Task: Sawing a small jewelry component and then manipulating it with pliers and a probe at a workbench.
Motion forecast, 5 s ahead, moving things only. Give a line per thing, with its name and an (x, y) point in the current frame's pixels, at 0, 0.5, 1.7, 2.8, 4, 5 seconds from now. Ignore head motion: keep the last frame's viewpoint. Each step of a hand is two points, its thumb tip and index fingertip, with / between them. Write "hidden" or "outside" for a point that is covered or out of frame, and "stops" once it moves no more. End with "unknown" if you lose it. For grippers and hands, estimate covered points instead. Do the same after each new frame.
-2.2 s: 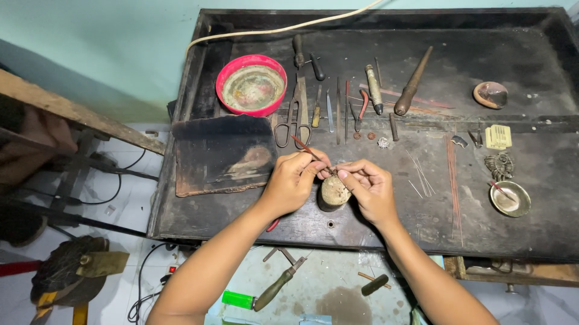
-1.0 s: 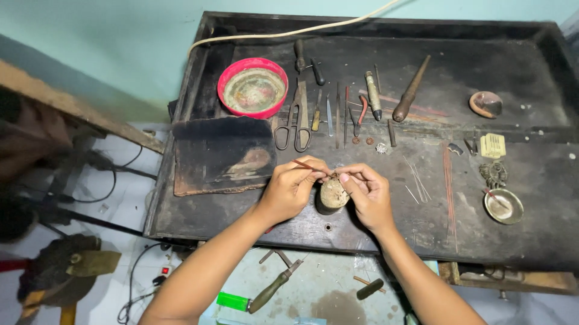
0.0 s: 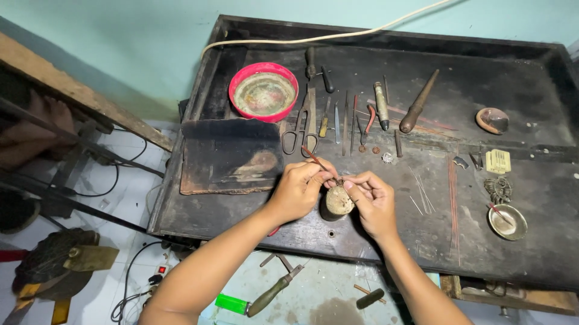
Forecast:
red-handled needle file: (321, 165) (318, 175) (320, 165) (318, 175) (321, 167) (318, 176)

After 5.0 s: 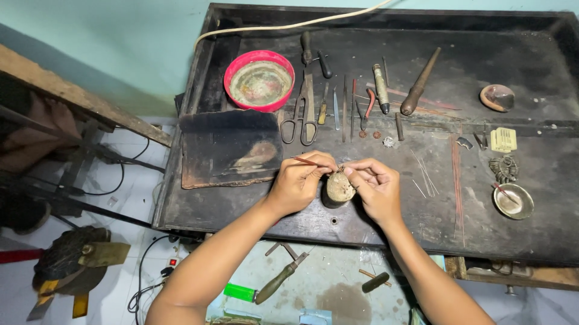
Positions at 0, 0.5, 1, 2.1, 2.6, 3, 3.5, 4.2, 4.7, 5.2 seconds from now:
red-handled needle file: (316, 164) (314, 154) (320, 149) (314, 155) (318, 152) (319, 157) (320, 165) (314, 153) (318, 154) (320, 162)

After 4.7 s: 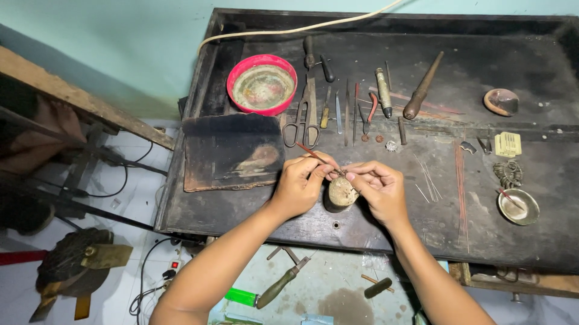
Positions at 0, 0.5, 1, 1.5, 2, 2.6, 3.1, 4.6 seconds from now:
red-handled needle file: (320, 159) (322, 167) (323, 172) (320, 159) (320, 159) (319, 171) (319, 161) (318, 167)

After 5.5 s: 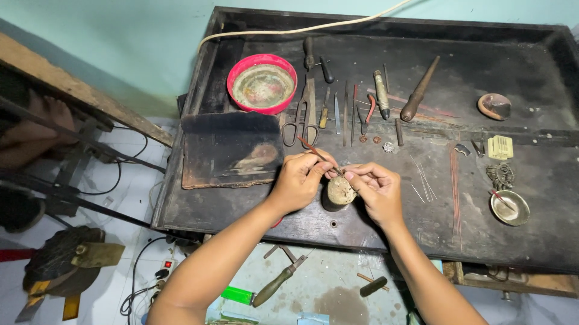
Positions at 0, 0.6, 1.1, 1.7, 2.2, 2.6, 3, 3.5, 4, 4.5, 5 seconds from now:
red-handled needle file: (321, 158) (322, 170) (322, 173) (305, 200) (340, 212) (338, 214) (341, 247) (346, 251) (344, 252) stops
small copper crown-shaped jewelry setting: (341, 172) (343, 172) (343, 172) (360, 182) (365, 209) (366, 212) (378, 209) (382, 209) (383, 218) (385, 222) (380, 214)
left hand: (330, 157)/(334, 171) (331, 165)/(337, 174) (332, 166)/(338, 174) (338, 177)/(343, 176) (361, 218)/(356, 198) (352, 211)/(355, 196) (350, 245)/(360, 231) (356, 247)/(363, 233) (356, 250)/(361, 236) stops
right hand: (347, 174)/(351, 173) (347, 173)/(351, 173) (348, 173)/(352, 174) (365, 186)/(374, 177) (368, 216)/(383, 207) (368, 220)/(383, 208) (376, 214)/(382, 204) (380, 216)/(391, 210) (381, 219)/(394, 220) (384, 220)/(399, 229) (378, 220)/(395, 218)

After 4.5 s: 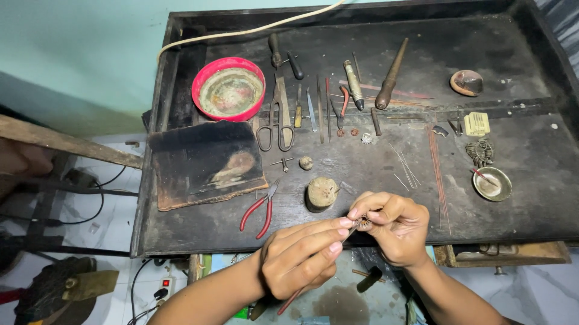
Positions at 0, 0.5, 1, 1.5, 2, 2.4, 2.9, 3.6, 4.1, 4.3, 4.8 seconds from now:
small copper crown-shaped jewelry setting: (365, 222) (359, 214) (358, 218) (361, 223) (358, 214) (356, 211) (355, 209) (353, 211) (356, 216) stops
left hand: (335, 259)/(336, 245) (334, 259)/(336, 249) (336, 256)/(337, 244) (334, 258)/(337, 246) (327, 267)/(330, 244) (328, 263)/(331, 245) (328, 263)/(331, 245) (326, 259)/(330, 239) (331, 261)/(336, 240) stops
right hand: (363, 221)/(380, 228) (359, 220)/(375, 217) (359, 220)/(374, 222) (362, 222)/(378, 228) (358, 217)/(373, 211) (354, 218)/(365, 207) (355, 218)/(368, 201) (351, 217)/(361, 208) (358, 211)/(369, 217) stops

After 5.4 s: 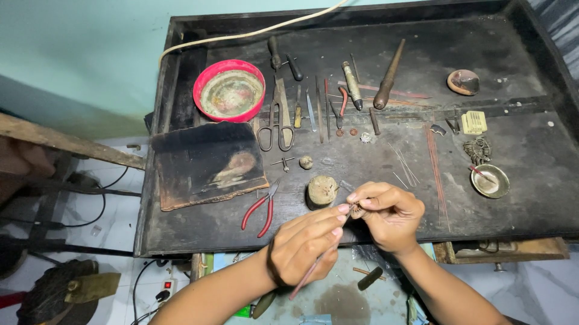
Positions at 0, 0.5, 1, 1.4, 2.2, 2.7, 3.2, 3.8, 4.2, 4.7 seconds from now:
left hand: (334, 248)/(338, 233) (332, 257)/(334, 239) (332, 250)/(337, 235) (333, 247)/(336, 237) (330, 260)/(335, 239) (333, 250)/(337, 237) (336, 243)/(339, 236) (330, 250)/(332, 236) stops

